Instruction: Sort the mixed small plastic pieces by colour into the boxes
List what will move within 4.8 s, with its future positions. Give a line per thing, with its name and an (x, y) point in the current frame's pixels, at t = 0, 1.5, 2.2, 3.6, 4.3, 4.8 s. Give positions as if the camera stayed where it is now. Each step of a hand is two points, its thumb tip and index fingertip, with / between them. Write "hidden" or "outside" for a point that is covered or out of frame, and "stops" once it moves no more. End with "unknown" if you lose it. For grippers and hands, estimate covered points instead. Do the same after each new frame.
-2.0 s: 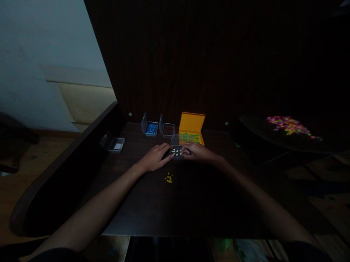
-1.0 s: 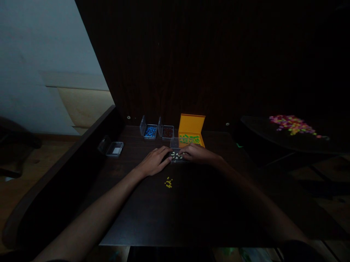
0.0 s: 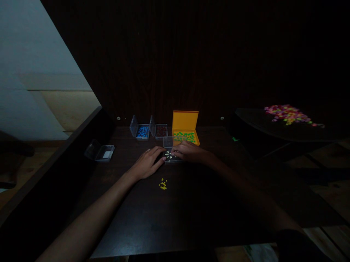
right hand: (173, 155)/(172, 156) (182, 154)/(178, 158) (177, 159)/(170, 163) (178, 160)/(177, 161) (177, 156)/(176, 157) (175, 153)/(173, 155)

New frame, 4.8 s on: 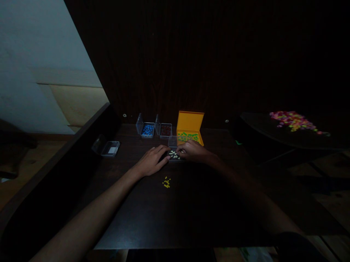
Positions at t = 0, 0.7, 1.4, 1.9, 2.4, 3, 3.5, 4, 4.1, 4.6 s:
clear plastic box of white pieces: (175, 153) (179, 153) (163, 152) (121, 138) (123, 127) (129, 129) stops
clear plastic box with white label: (109, 148) (109, 148) (109, 148) (109, 148) (109, 148) (109, 148) (109, 148) (109, 147) (109, 147) (139, 153)
left hand: (169, 158)/(172, 152) (171, 163)/(171, 154) (157, 165)/(154, 159) (124, 150)/(116, 147) (127, 136)/(120, 134) (133, 136)/(125, 139) (135, 137)/(125, 139) (121, 152)/(116, 151) (118, 155)/(114, 154) (140, 167)/(140, 166)
right hand: (178, 153)/(177, 154) (201, 160)/(196, 161) (200, 161)/(195, 163) (199, 162)/(194, 165) (199, 163)/(194, 165) (199, 163)/(194, 166) (199, 163)/(194, 166) (198, 163)/(193, 165) (197, 163)/(191, 163) (173, 186)/(168, 172)

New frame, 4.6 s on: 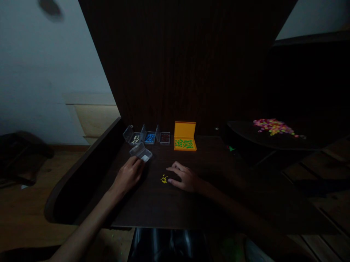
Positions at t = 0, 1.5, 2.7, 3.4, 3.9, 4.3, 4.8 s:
clear plastic box with white label: (142, 154) (174, 158) stops
left hand: (143, 166)/(143, 166) (164, 166)/(168, 160) (166, 177)/(166, 177) (171, 158)/(171, 159) (166, 156)/(169, 156) (170, 164)/(171, 156) (170, 164)/(171, 158)
right hand: (170, 182)/(166, 171) (171, 182)/(168, 178) (171, 178)/(171, 179) (179, 158)/(177, 160) (180, 160)/(176, 159) (165, 187)/(161, 175) (170, 181)/(165, 181)

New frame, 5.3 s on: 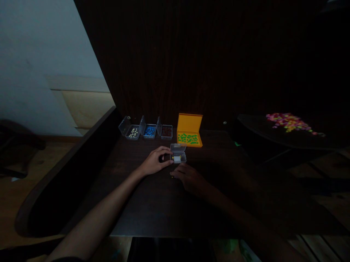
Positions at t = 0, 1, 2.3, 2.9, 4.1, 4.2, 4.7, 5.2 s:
small yellow plastic pieces: (173, 175) (183, 160) (180, 159) (179, 158) (179, 159) (179, 159) (179, 159) (180, 163)
right hand: (178, 175)/(170, 177) (184, 156)/(182, 156) (186, 170)/(183, 171) (186, 163)/(185, 166) (177, 177)/(174, 176) (175, 178)/(172, 177) (176, 176)/(175, 176) (183, 160)/(183, 161)

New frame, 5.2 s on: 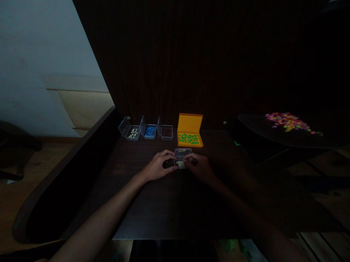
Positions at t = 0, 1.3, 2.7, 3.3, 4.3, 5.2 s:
clear plastic box with white label: (182, 160) (180, 160) (180, 160) (181, 160) (176, 160) (120, 148)
small yellow plastic pieces: (182, 164) (179, 164) (180, 163) (181, 163) (177, 161) (122, 150)
left hand: (176, 168)/(178, 161) (175, 167)/(173, 155) (175, 167)/(172, 155) (175, 167)/(171, 151) (172, 167)/(171, 147) (126, 153)/(109, 143)
right hand: (184, 161)/(184, 161) (177, 171)/(174, 159) (184, 169)/(182, 159) (191, 165)/(187, 158) (200, 158)/(197, 164) (199, 158)/(196, 164)

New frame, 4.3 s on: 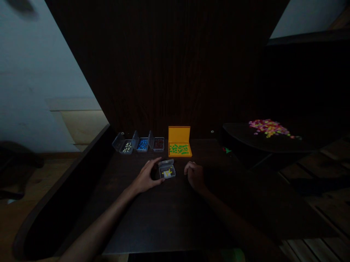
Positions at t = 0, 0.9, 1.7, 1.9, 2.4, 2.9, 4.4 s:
clear plastic box with white label: (167, 171) (115, 163) stops
small yellow plastic pieces: (168, 172) (117, 164) stops
yellow hinged box of green pieces: (179, 145) (179, 145) (179, 145) (179, 145) (179, 145) (180, 145) (188, 151)
left hand: (163, 179)/(161, 159) (120, 167)/(104, 159) (171, 159)/(169, 151) (171, 160)/(171, 154) (171, 161)/(172, 156) (174, 164)/(173, 157) (179, 158)/(181, 153)
right hand: (189, 168)/(186, 175) (188, 169)/(185, 174) (195, 159)/(191, 160) (199, 152)/(197, 151) (192, 131)/(192, 136) (189, 126)/(189, 134) (198, 158)/(196, 151)

